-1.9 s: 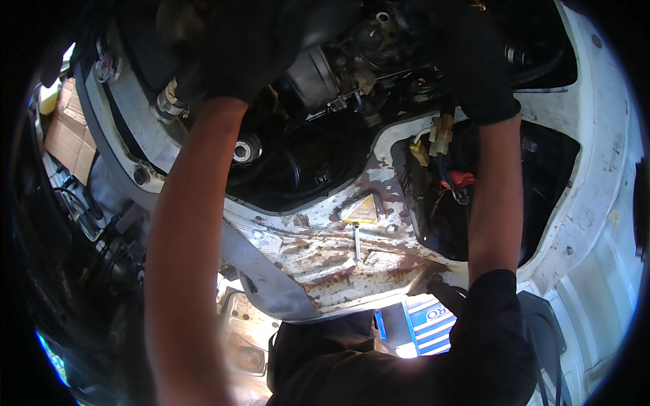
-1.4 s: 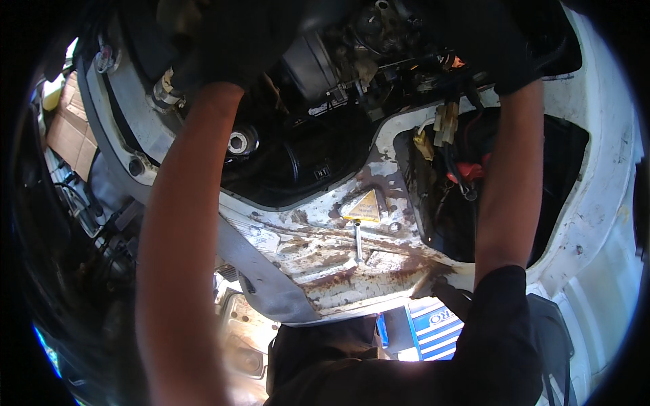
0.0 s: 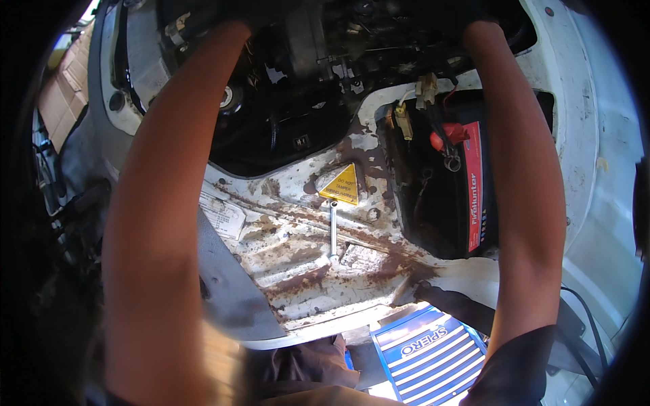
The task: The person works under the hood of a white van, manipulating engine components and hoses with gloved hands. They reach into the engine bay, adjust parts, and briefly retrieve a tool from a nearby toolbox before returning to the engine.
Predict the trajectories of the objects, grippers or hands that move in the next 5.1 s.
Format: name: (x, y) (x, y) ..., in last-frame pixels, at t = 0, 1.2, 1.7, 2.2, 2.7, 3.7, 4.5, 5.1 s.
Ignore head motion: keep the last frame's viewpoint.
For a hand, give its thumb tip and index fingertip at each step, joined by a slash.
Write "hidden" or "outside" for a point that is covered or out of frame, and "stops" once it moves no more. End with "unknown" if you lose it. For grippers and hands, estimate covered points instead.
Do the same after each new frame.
right hand: (397, 6)/outside (425, 13)/outside (419, 41)/(428, 28) (457, 23)/(458, 11) (447, 22)/(450, 5) (494, 52)/(498, 35) (380, 167)/(388, 165) (379, 166)/(387, 169)

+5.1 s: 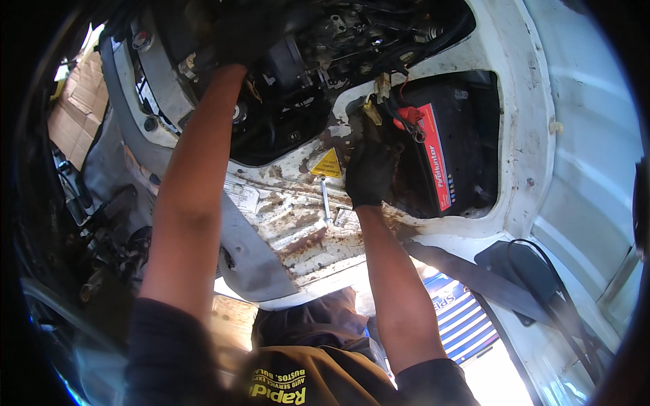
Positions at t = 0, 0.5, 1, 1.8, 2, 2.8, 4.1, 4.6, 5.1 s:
left hand: (280, 10)/(273, 11) (283, 8)/(273, 10) (282, 9)/(271, 10) (289, 12)/(281, 10) (287, 13)/(278, 10) (280, 10)/(272, 10) (284, 8)/(271, 12) (279, 6)/(271, 7) (265, 4)/outside

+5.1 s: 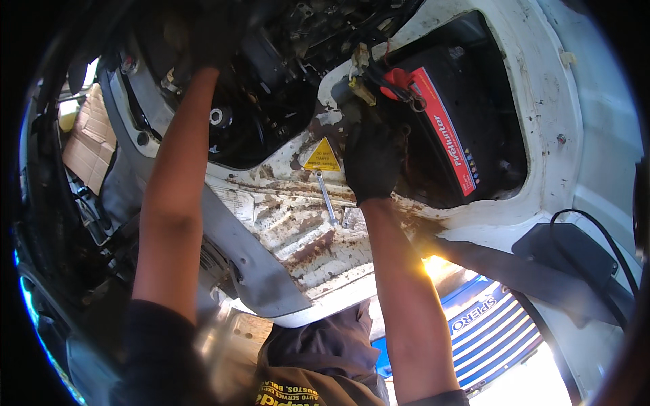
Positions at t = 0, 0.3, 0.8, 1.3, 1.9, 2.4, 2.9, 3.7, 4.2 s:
blue tool chest drawer of wrenches: hidden hidden hidden (503, 363) (503, 363) (503, 363) (503, 363) (477, 318) (466, 284)
left hand: (239, 12)/(230, 11) (225, 19)/(230, 6) (234, 15)/(238, 4) (228, 85)/(219, 62) (306, 244)/(303, 234) (310, 235)/(304, 220) (347, 274)/(342, 261) (387, 298)/(380, 290) (381, 303)/(376, 295)
right hand: (356, 131)/(365, 133) (354, 127)/(366, 133) (356, 127)/(365, 132) (345, 122)/(360, 114) (359, 286)/(366, 281) (442, 362)/(441, 360) (472, 348)/(471, 344) (474, 344)/(475, 343) (494, 335)/(496, 332)

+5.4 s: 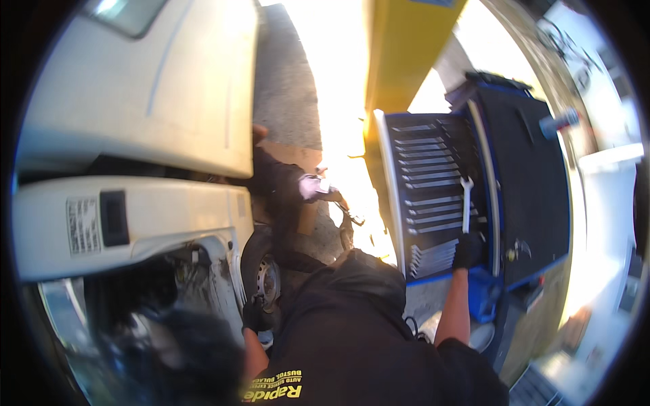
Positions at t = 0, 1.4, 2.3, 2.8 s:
large silver combination wrench: (466, 207) (153, 224) (152, 232) (163, 274)
left hand: (263, 299)/(262, 296) (189, 293)/(187, 297) stops
right hand: (462, 233)/(461, 238) (152, 218)/(149, 212) (153, 229)/(150, 224) (172, 272)/(173, 266)

